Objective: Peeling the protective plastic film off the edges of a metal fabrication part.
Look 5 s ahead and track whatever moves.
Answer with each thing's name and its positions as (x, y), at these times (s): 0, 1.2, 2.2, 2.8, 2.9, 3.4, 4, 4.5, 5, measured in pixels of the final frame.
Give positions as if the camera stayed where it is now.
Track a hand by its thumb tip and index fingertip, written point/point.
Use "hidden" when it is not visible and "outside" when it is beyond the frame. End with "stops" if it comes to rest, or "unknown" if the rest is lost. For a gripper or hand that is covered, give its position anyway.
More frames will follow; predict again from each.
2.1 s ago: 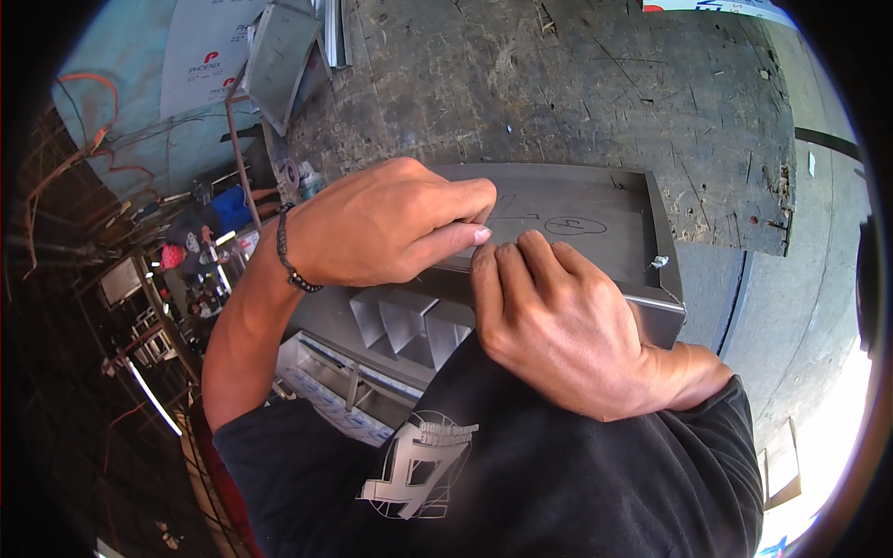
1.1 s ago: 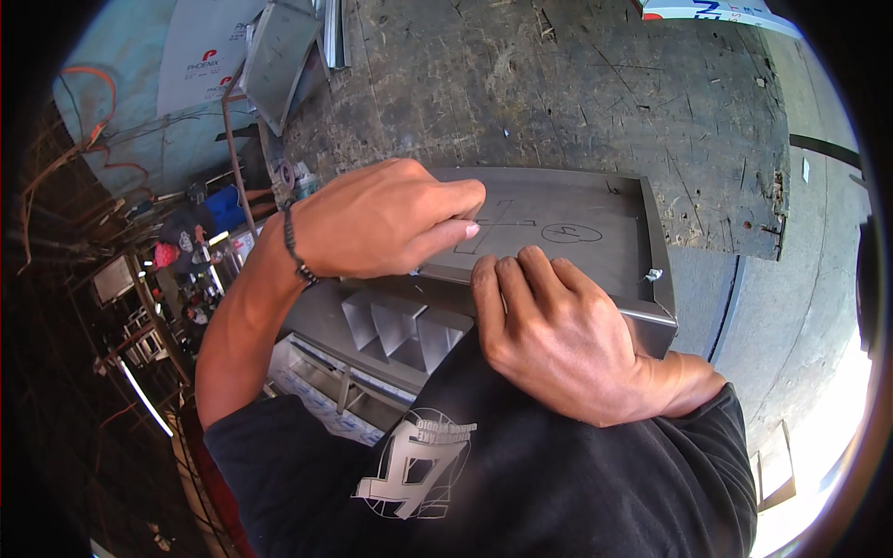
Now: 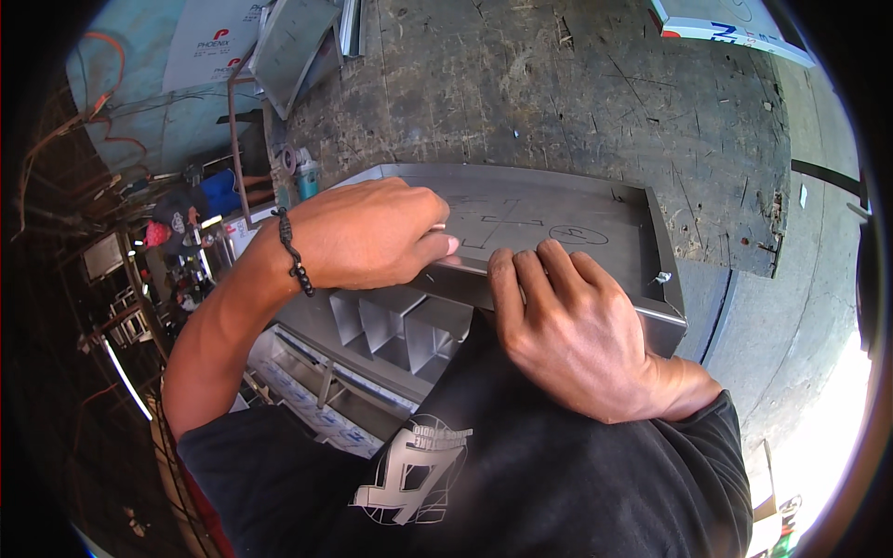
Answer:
stainless steel tray panel: (495, 233) (476, 230) (460, 223) (462, 224) (463, 226) (463, 227) (465, 229) stops
left hand: (444, 237)/(404, 236) (373, 198)/(351, 198) (423, 246)/(419, 228) (418, 234)/(415, 226) (414, 226)/(409, 219) (425, 247)/(416, 234) (416, 225)/(400, 220) (436, 246)/(415, 237) (419, 235)/(398, 233)
right hand: (526, 293)/(529, 265) (528, 300)/(526, 264) (538, 283)/(530, 243) (535, 287)/(528, 252) (534, 288)/(530, 253) (532, 291)/(528, 257) (533, 295)/(527, 260) (531, 297)/(527, 265) (529, 301)/(529, 269)

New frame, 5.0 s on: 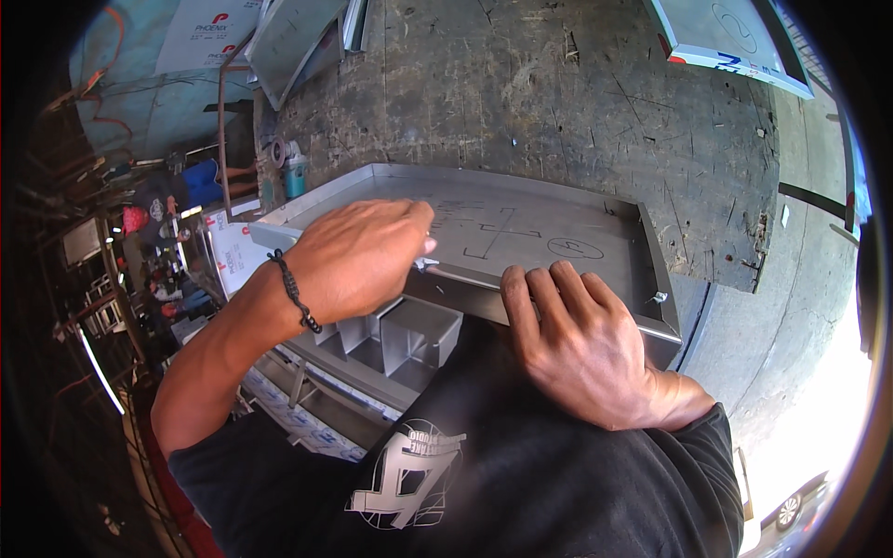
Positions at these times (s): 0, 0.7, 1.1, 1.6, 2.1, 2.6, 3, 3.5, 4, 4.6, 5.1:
stainless steel tray panel: (474, 237) (472, 235) (476, 236) (468, 236) (470, 233) (472, 231) (472, 233) (429, 221) (407, 163) (500, 126) (502, 128)
narrow white scrap of plastic film: (426, 262) (425, 262) (425, 262) (407, 255) (403, 251) (400, 247) hidden hidden hidden hidden hidden
thin metal pick tool: (436, 240) (432, 243) (432, 239) (432, 235) (432, 231) hidden hidden hidden (381, 258) hidden hidden
left hand: (422, 237)/(400, 233) (433, 252)/(409, 245) (425, 252)/(404, 246) (399, 215)/(383, 209) (437, 240)/(418, 233) (397, 233)/(378, 231) (348, 212)/(332, 211) (252, 232)/(255, 238) (396, 257)/(397, 257) (449, 226)/(454, 227) (447, 215)/(448, 213)
right hand: (531, 307)/(533, 275) (532, 305)/(533, 275) (532, 307)/(532, 274) (535, 306)/(531, 270) (538, 303)/(532, 265) (534, 303)/(532, 263) (544, 302)/(537, 261) (517, 278)/(543, 229) (513, 210)/(486, 138) (587, 188)/(656, 95) (587, 200)/(648, 95)

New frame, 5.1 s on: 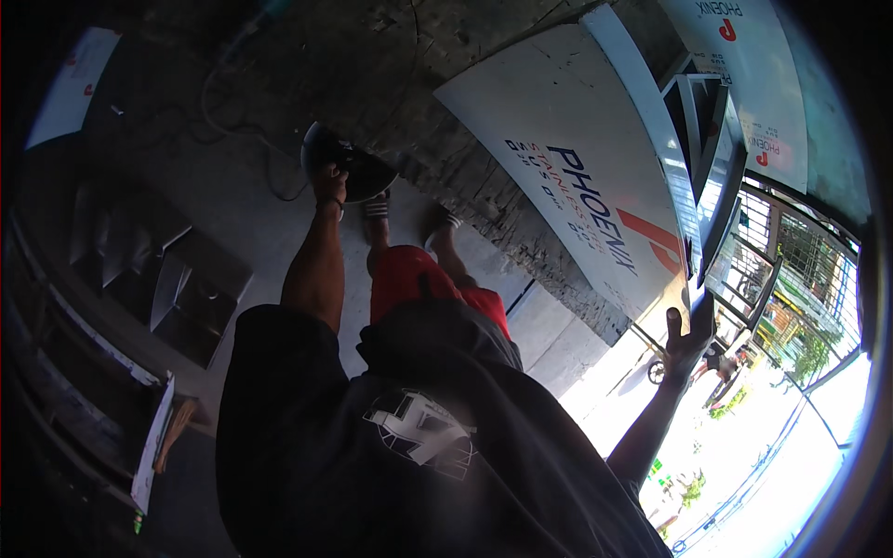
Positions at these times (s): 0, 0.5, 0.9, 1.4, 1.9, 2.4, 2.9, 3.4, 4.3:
stainless steel tray panel: (586, 181) (604, 190) (660, 244) (665, 266) (664, 277) (654, 264) (648, 256) (650, 261) (653, 260)
pale blue protective film strip with red logo: (653, 119) (653, 119) (653, 119) (557, 91) (532, 105) (524, 129) (570, 169) (529, 109) (492, 62)
left hand: (345, 159)/(340, 156) (366, 176)/(367, 178) (670, 272)/(691, 247) (683, 241)/(696, 223) (687, 229)/(681, 224) (665, 120)/(651, 112) (690, 222)/(667, 219) (643, 239)/(662, 234) (692, 191)/(663, 178)
right hand: (666, 304)/(705, 281) (659, 295)/(695, 273) (659, 270)/(695, 233) (666, 262)/(693, 230) (647, 275)/(718, 239) (643, 285)/(693, 251) (646, 283)/(686, 247) (645, 280)/(688, 249) (648, 289)/(687, 255)

